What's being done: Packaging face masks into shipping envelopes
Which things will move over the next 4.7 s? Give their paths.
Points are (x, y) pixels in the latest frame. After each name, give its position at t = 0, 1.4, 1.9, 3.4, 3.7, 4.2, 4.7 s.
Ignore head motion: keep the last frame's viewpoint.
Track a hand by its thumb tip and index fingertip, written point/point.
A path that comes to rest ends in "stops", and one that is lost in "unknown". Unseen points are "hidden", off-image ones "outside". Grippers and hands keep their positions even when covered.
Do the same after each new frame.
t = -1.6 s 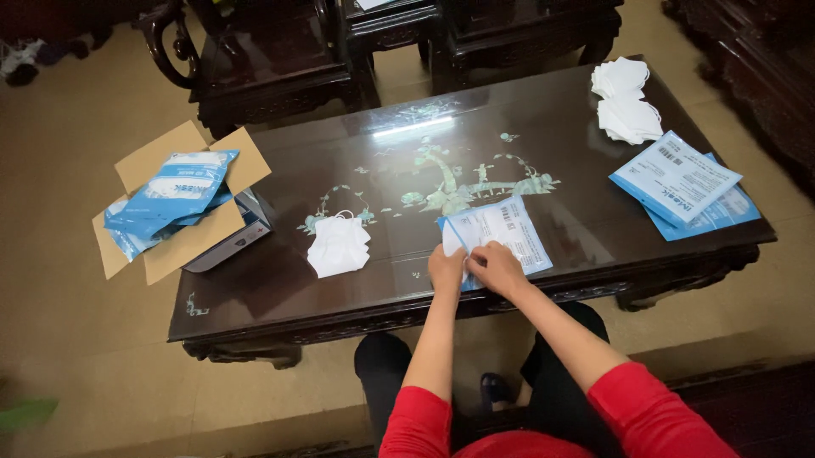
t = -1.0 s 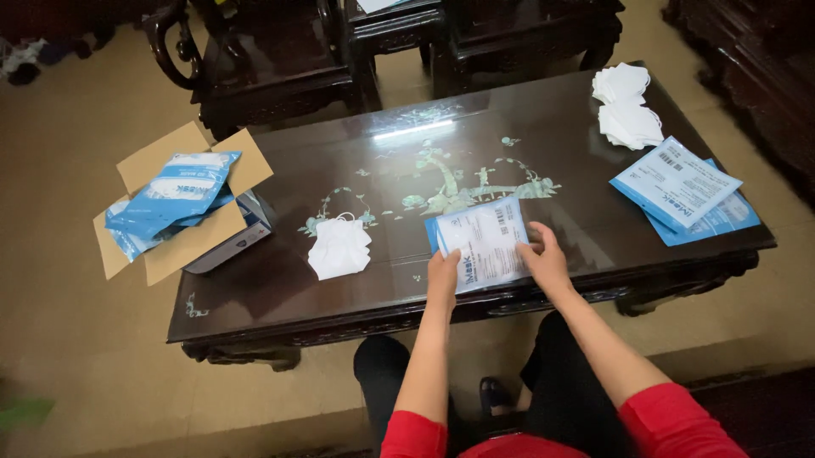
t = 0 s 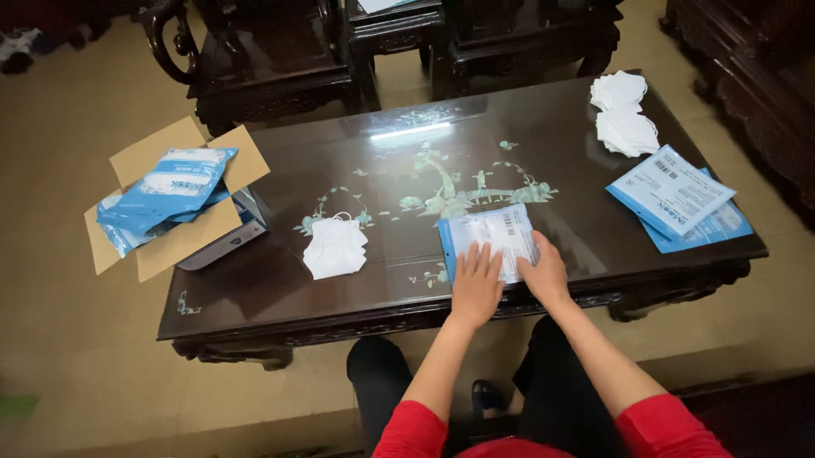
blue and white mask pouch: (488, 243) (490, 246) (490, 246) (498, 247) (495, 246) (475, 245) (472, 253)
white folded face mask: hidden (317, 234) (432, 291) (454, 246) (452, 251) hidden hidden
left hand: (502, 281)/(499, 254) (301, 245)/(295, 237) (438, 266)/(440, 255) (470, 259)/(445, 246) (463, 256)/(446, 251) (487, 249)/(463, 243) (472, 255)/(452, 259)
right hand: (519, 258)/(533, 231) (490, 277)/(489, 252) (447, 272)/(440, 244) (470, 272)/(476, 276) (469, 273)/(477, 278) (458, 285)/(460, 280) (494, 258)/(516, 232)

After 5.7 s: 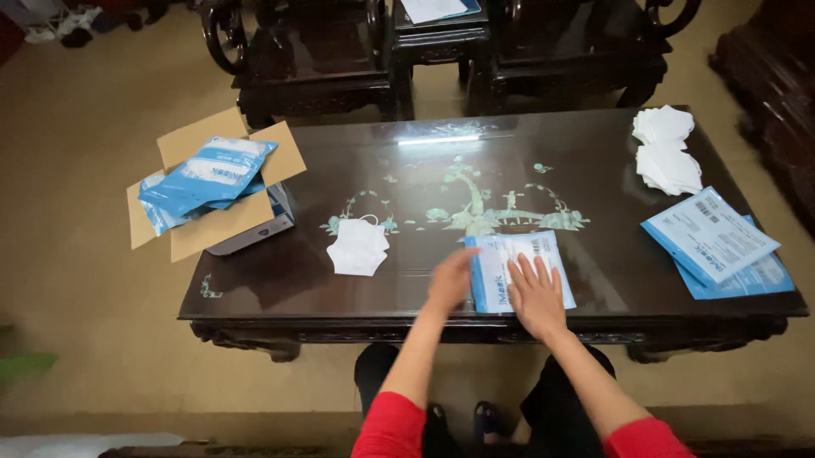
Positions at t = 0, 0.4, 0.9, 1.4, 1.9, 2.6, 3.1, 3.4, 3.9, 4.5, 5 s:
blue and white mask pouch: (518, 270) (518, 270) (518, 270) (518, 270) (518, 270) (524, 274) (521, 270) (522, 270) (518, 276) (493, 298) (500, 304)
white folded face mask: hidden (358, 248) (337, 246) (391, 256) (451, 262) (464, 271) (461, 278) (465, 278) (467, 273) hidden hidden
left hand: (471, 269)/(480, 251) (360, 281)/(360, 262) (322, 260)/(317, 257) (372, 246)/(371, 241) (422, 259)/(425, 259) (479, 273)/(464, 263) (477, 284)/(458, 279) (484, 285)/(464, 282) (472, 274)/(475, 278) (471, 296)/(468, 288) (493, 318)/(484, 307)
right hand: (510, 288)/(509, 264) (509, 290)/(507, 267) (508, 290)/(507, 268) (489, 279)/(490, 248) (464, 265)/(470, 251) (486, 293)/(502, 290) (492, 291)/(499, 293) (493, 289)/(496, 295) (485, 300)/(489, 305) (530, 296)/(534, 279) (516, 319)/(522, 292)

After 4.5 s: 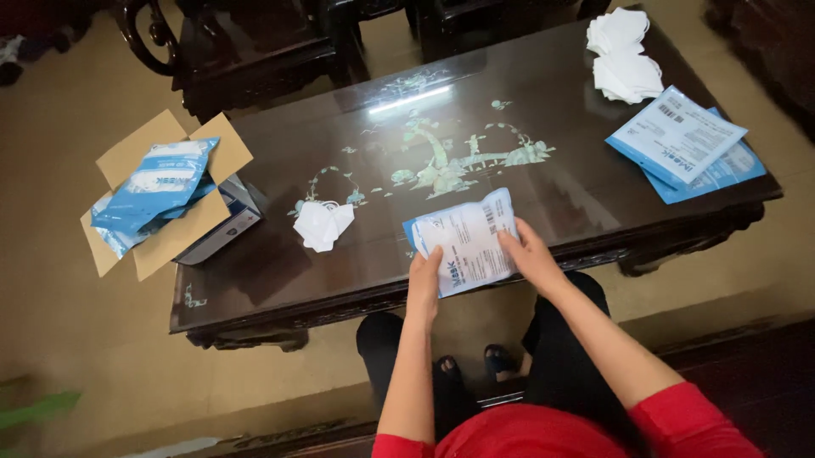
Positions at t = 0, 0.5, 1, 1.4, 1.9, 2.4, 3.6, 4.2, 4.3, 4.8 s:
blue and white mask pouch: (462, 243) (467, 248) (483, 219) stops
white folded face mask: hidden hidden hidden hidden hidden (315, 223) (434, 278) (464, 266) (469, 263) (446, 298)
left hand: (442, 246)/(439, 239) (465, 263)/(457, 254) (488, 254)/(491, 221) (498, 269)/(498, 233) (493, 269)/(496, 236) (338, 247)/(324, 231) (399, 265)/(404, 262) (440, 271)/(431, 262) (440, 273)/(427, 264) (470, 309)/(463, 277)
right hand: (499, 234)/(502, 216) (488, 259)/(492, 231) (500, 224)/(514, 205) (493, 223)/(493, 195) (491, 248)/(484, 226) (489, 252)/(482, 229) (461, 276)/(451, 265) (466, 270)/(470, 256) (471, 265)/(477, 252) (449, 283)/(441, 263)

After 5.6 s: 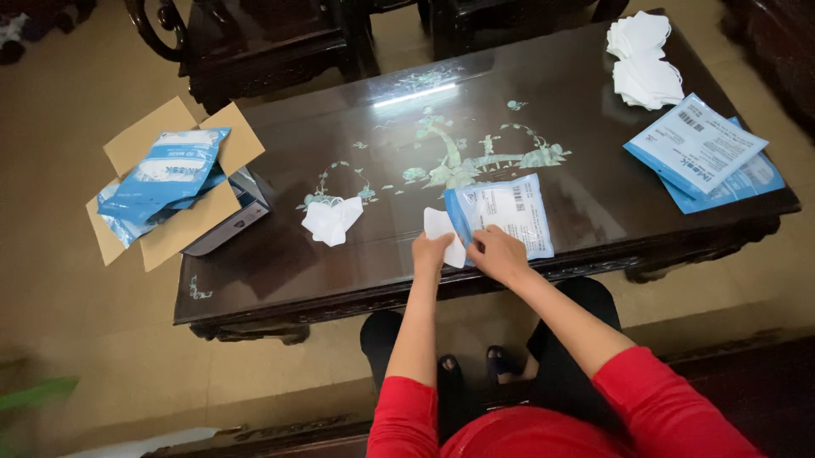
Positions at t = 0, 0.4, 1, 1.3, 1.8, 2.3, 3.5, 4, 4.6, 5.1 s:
blue and white mask pouch: (500, 220) (501, 219) (490, 219) (486, 237) (487, 238) (497, 221) (500, 206) stops
white folded face mask: (323, 221) (323, 221) (323, 221) (323, 221) (323, 221) (323, 221) (323, 221) (332, 228) (422, 224) (458, 237)
left hand: (460, 234)/(444, 231) (466, 231)/(447, 229) (466, 234)/(451, 235) (467, 244)/(453, 234) (492, 233)/(479, 242) (464, 234)/(439, 217) (376, 232)/(380, 211) (331, 243)/(328, 240) (386, 248)/(391, 244) (452, 277)/(442, 273)
right hand: (464, 247)/(477, 252) (470, 247)/(479, 253) (482, 255)/(479, 246) (529, 227)/(539, 206) (511, 237)/(529, 206) (521, 222)/(540, 197) (497, 242)/(497, 215) (496, 243)/(495, 216) (474, 250)/(481, 218) (470, 252)/(472, 226)

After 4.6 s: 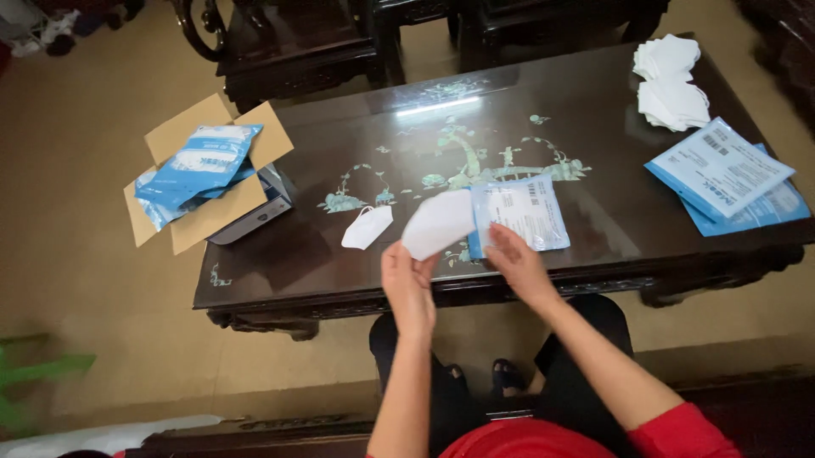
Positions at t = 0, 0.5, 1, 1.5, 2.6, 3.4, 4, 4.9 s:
blue and white mask pouch: (520, 216) (520, 216) (520, 216) (520, 216) (511, 211) (491, 227) (483, 237) (504, 229)
white folded face mask: (438, 224) (473, 239) (474, 277) (457, 291) (460, 228) hidden hidden hidden
left hand: (402, 245)/(407, 242) (464, 278)/(454, 274) (466, 282)/(470, 273) (466, 291)/(461, 284) (462, 230)/(451, 228) (479, 231)/(462, 228) (480, 251)/(469, 239) (517, 264)/(515, 236)
right hand: (488, 255)/(496, 224) (483, 255)/(486, 230) (481, 278)/(488, 278) (469, 288)/(466, 281) (484, 244)/(488, 248) (474, 273)/(477, 265) (507, 229)/(513, 216) (528, 238)/(548, 220)

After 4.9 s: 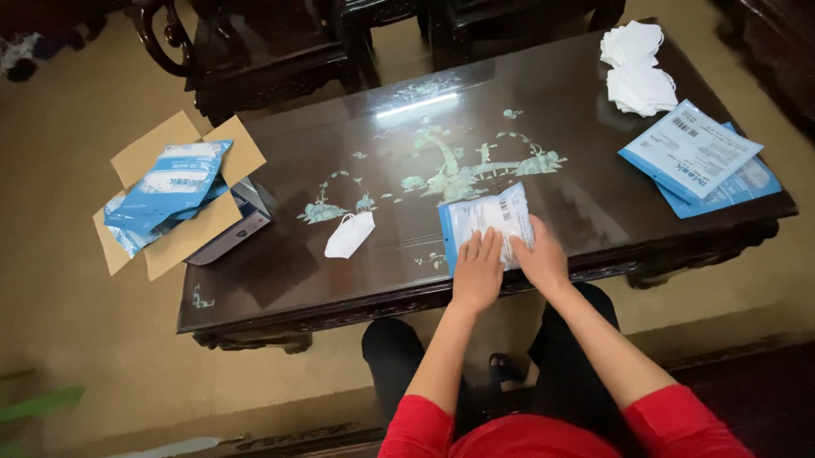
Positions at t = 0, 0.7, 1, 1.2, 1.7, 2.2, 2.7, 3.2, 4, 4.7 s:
blue and white mask pouch: (486, 229) (489, 224) (489, 224) (489, 224) (489, 224) (489, 224) (491, 225) (491, 224) (470, 232) (459, 240)
white folded face mask: (350, 234) (350, 234) (348, 235) (347, 241) (437, 269) (440, 265) (417, 247) (437, 240) hidden hidden
left hand: (502, 263)/(499, 235) (396, 237)/(386, 213) (356, 247)/(354, 241) (352, 252)/(353, 252) (416, 263)/(419, 253) (444, 273)/(441, 254) (429, 244)/(416, 240) (445, 242)/(437, 239) (452, 241)/(436, 236) (451, 247)/(440, 242)
right hand: (511, 236)/(530, 217) (504, 257)/(499, 230) (503, 258)/(500, 231) (503, 257)/(500, 230) (465, 239)/(476, 198) (461, 257)/(465, 251) (453, 253)/(470, 250) (462, 249)/(471, 255) (458, 262)/(466, 259) (489, 243)/(495, 224)

